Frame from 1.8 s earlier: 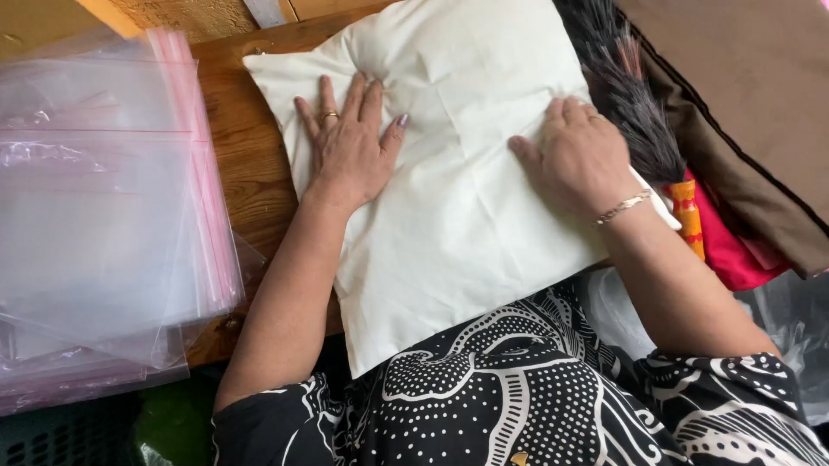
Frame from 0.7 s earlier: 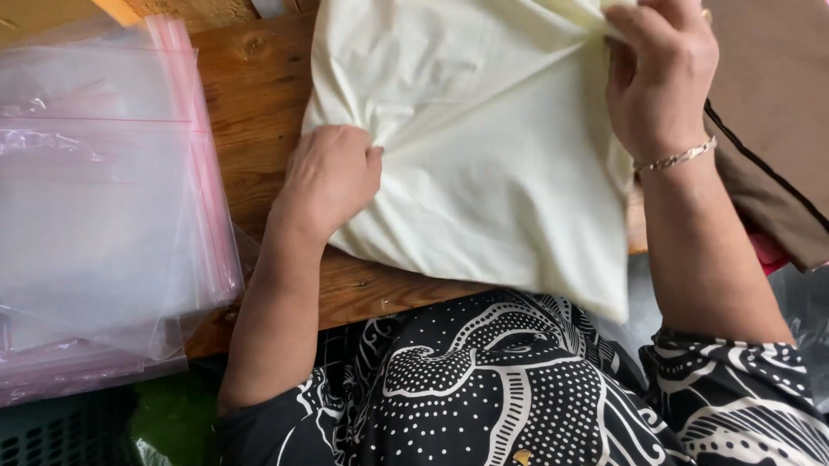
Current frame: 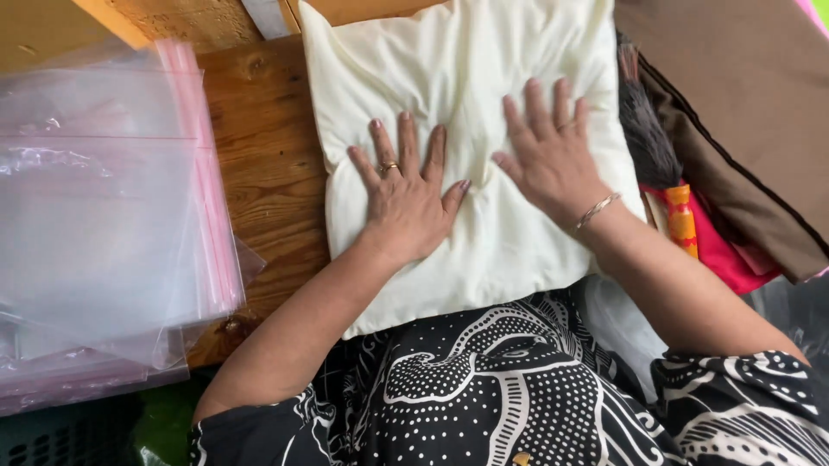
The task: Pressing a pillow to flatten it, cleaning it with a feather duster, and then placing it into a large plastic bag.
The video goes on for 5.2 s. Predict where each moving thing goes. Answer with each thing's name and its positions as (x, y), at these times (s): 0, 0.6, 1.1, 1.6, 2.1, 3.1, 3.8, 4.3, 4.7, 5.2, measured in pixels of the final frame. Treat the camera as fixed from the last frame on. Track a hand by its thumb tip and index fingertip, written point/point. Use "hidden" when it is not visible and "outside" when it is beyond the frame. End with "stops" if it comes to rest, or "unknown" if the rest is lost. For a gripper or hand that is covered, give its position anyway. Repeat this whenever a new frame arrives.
cream square pillow: (473, 158) (448, 168) (449, 187) (443, 175) (445, 169) (460, 191) (475, 162) (462, 159) (444, 152) (438, 141)
left hand: (468, 179)/(439, 124) (450, 104)/(433, 59) (454, 132)/(438, 96) (423, 112)/(376, 67) (430, 109)/(391, 55) (395, 112)/(382, 102) (454, 152)/(446, 100) (411, 147)/(368, 83) (475, 212)/(452, 151) (449, 216)/(403, 159)
right hand: (490, 154)/(506, 93) (492, 71)/(504, 28) (462, 85)/(465, 52) (490, 66)/(522, 30) (475, 71)/(498, 25) (443, 153)/(443, 105) (483, 156)/(498, 97) (543, 171)/(573, 97) (473, 236)/(469, 181) (474, 199)/(478, 145)

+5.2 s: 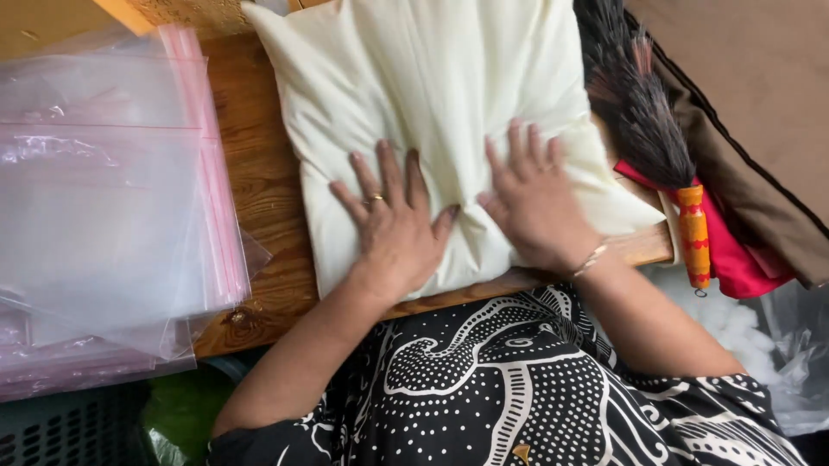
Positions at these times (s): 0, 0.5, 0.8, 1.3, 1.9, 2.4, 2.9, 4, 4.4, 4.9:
cream square pillow: (447, 136) (454, 129) (457, 108) (468, 154) (444, 144) (460, 195) (460, 209) (441, 164) (425, 164) (439, 158)
left hand: (456, 213)/(411, 153) (447, 222)/(409, 165) (413, 211)/(407, 162) (399, 154)/(379, 158) (411, 108)/(377, 63) (403, 97)/(377, 56) (449, 137)/(436, 94) (363, 70)/(302, 5) (383, 131)/(355, 84) (390, 133)/(350, 83)
right hand: (482, 195)/(487, 140) (477, 248)/(471, 189) (500, 201)/(504, 147) (554, 124)/(557, 88) (496, 92)/(502, 46) (522, 64)/(525, 36) (468, 70)/(468, 38) (538, 11)/outside (475, 133)/(484, 74) (467, 148)/(490, 76)

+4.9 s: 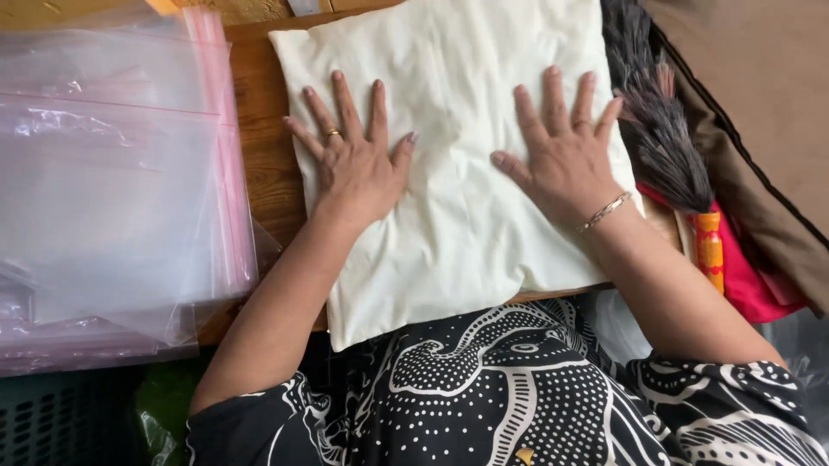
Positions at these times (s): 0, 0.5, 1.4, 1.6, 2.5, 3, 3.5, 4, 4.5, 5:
cream square pillow: (460, 162) (463, 169) (449, 132) (451, 131) (452, 126) (460, 160) (449, 162) (438, 168) (437, 153) (439, 143)
left hand: (414, 132)/(376, 79) (421, 168)/(375, 103) (465, 202)/(436, 143) (417, 206)/(401, 156) (431, 121)/(375, 69) (406, 99)/(358, 56) (378, 107)/(380, 101) (382, 96)/(375, 66) (415, 105)/(346, 60) (379, 67)/(314, 15)
right hand: (490, 153)/(517, 83) (496, 199)/(522, 120) (492, 229)/(489, 197) (531, 217)/(535, 188) (471, 137)/(476, 89) (438, 128)/(441, 77) (432, 107)/(433, 61) (431, 127)/(407, 105) (480, 89)/(514, 91) (522, 27)/outside

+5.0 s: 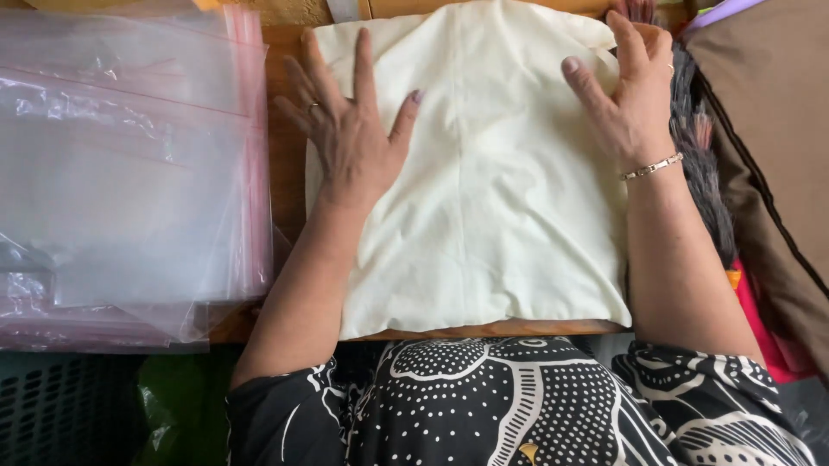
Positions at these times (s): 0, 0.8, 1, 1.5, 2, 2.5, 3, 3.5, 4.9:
cream square pillow: (469, 171) (480, 174) (481, 175) (459, 171) (481, 158) (467, 185) (472, 183) (464, 188) (488, 184)
left hand: (419, 91)/(361, 33) (440, 135)/(395, 67) (472, 196)/(430, 130) (459, 172)/(416, 108) (453, 219)/(441, 167) (454, 166)/(423, 176) (467, 123)/(458, 92) (430, 124)/(392, 69) (483, 221)/(452, 166)
right hand: (569, 66)/(610, 15) (607, 73)/(638, 41) (495, 143)/(509, 74) (451, 179)/(457, 116) (481, 258)/(466, 203) (495, 174)/(496, 140) (519, 120)/(518, 83) (577, 97)/(580, 101) (513, 231)/(498, 188)

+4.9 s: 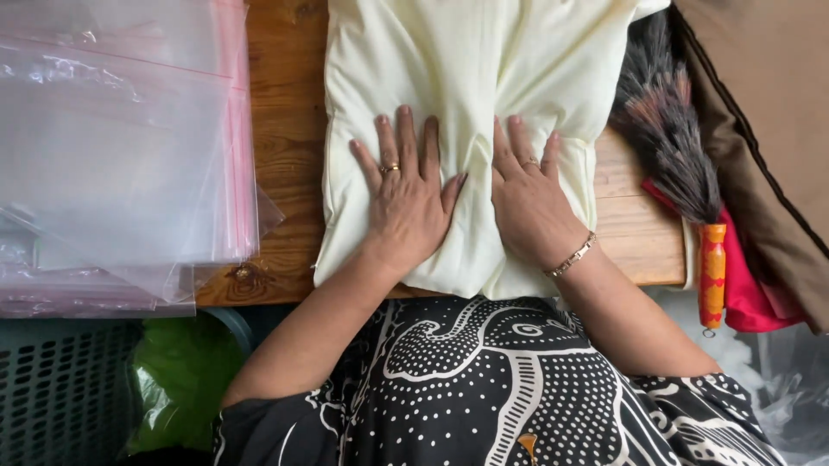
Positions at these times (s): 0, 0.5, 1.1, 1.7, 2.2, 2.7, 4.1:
cream square pillow: (469, 136) (471, 132) (475, 134) (479, 113) (468, 147) (454, 131) (459, 147)
left hand: (465, 174)/(431, 118) (459, 199)/(447, 139) (473, 205)/(467, 150) (462, 209)/(459, 167) (400, 153)/(368, 169) (400, 136)/(417, 97) (434, 66)/(420, 83)
right hand: (496, 185)/(480, 142) (536, 205)/(544, 152) (509, 221)/(518, 162) (498, 235)/(489, 199) (597, 171)/(601, 130) (469, 149)/(469, 150) (592, 139)/(587, 128)

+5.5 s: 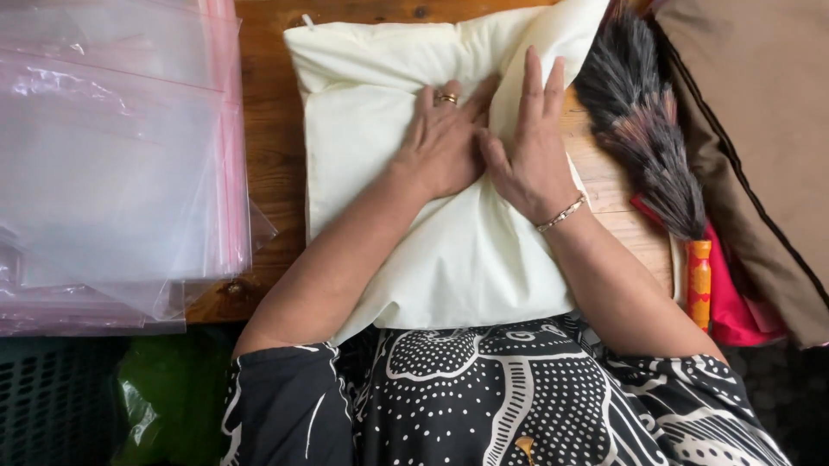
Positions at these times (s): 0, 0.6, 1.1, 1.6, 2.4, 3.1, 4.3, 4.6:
cream square pillow: (443, 175) (452, 165) (450, 181) (463, 182) (445, 164) (424, 157) (468, 163) (466, 153)
left hand: (488, 138)/(513, 96) (452, 105)/(440, 69) (459, 121)/(448, 108) (448, 108)/(450, 93) (394, 96)/(397, 71) (441, 146)/(420, 81) (391, 92)/(338, 58) (386, 59)/(356, 25)
right hand: (491, 137)/(537, 54) (507, 89)/(519, 53) (499, 114)/(502, 91) (456, 148)/(450, 107) (556, 92)/(563, 75) (524, 129)/(539, 86) (519, 139)/(535, 84) (490, 121)/(514, 68)

